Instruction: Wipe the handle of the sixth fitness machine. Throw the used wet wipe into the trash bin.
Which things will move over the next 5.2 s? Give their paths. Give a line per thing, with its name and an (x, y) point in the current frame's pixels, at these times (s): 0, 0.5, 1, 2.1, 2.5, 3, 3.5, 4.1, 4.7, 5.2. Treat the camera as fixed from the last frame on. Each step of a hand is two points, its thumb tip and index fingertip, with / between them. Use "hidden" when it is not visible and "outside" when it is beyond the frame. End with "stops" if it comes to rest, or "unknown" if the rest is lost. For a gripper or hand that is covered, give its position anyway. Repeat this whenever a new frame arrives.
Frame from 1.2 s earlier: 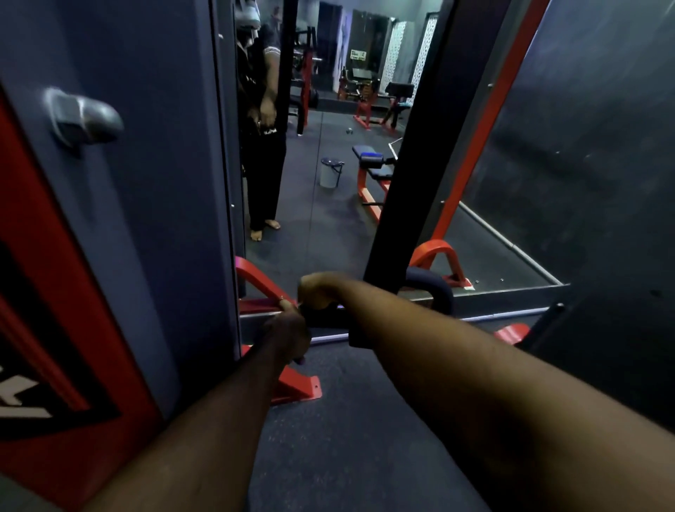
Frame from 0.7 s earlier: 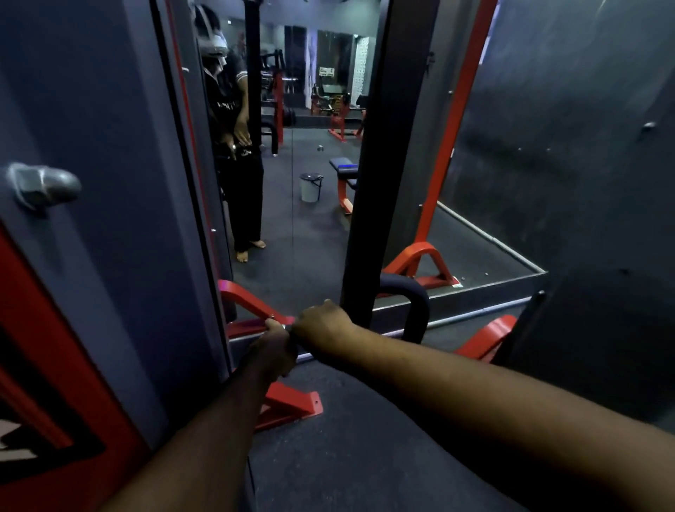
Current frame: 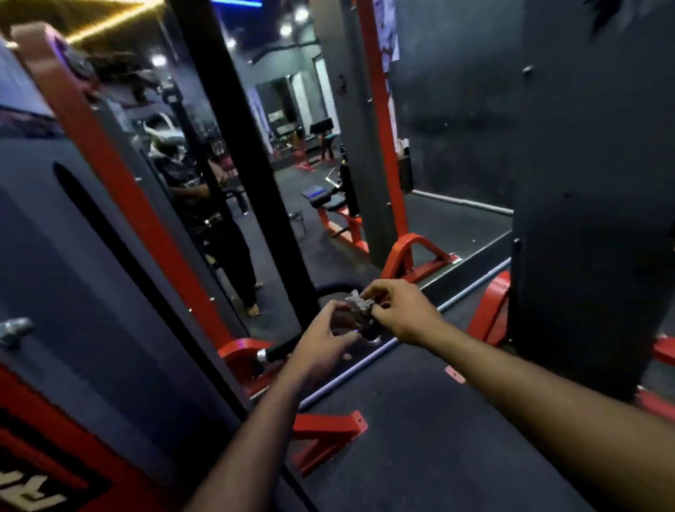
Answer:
crumpled grey-white wet wipe: (359, 305) (652, 233) hidden hidden hidden hidden hidden hidden hidden hidden
left hand: (356, 339)/(357, 319) (666, 262)/(660, 248) unknown
right hand: (377, 308)/(361, 305) (669, 242)/(669, 241) unknown

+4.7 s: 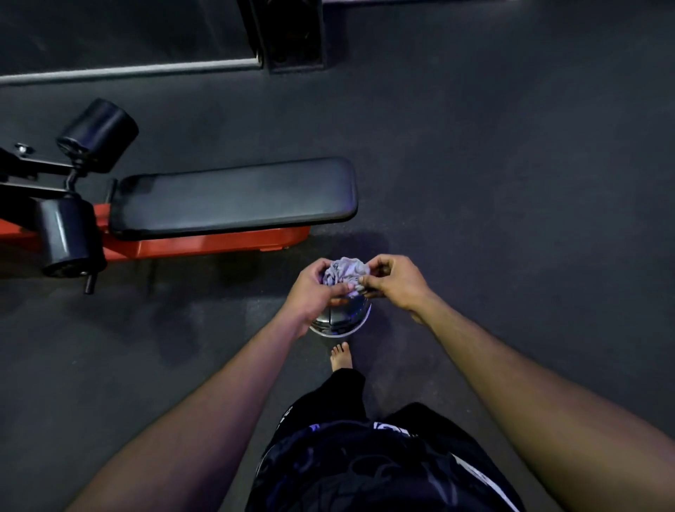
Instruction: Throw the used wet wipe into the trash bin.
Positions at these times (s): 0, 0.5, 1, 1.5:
crumpled grey-white wet wipe: (346, 276) (352, 284) (349, 318) (338, 297)
left hand: (353, 290)/(345, 274) (358, 297)/(349, 281) (351, 328)/(343, 320) (342, 305)/(333, 301)
right hand: (363, 282)/(363, 278) (368, 290)/(371, 284) (364, 324)/(365, 318) (346, 304)/(347, 300)

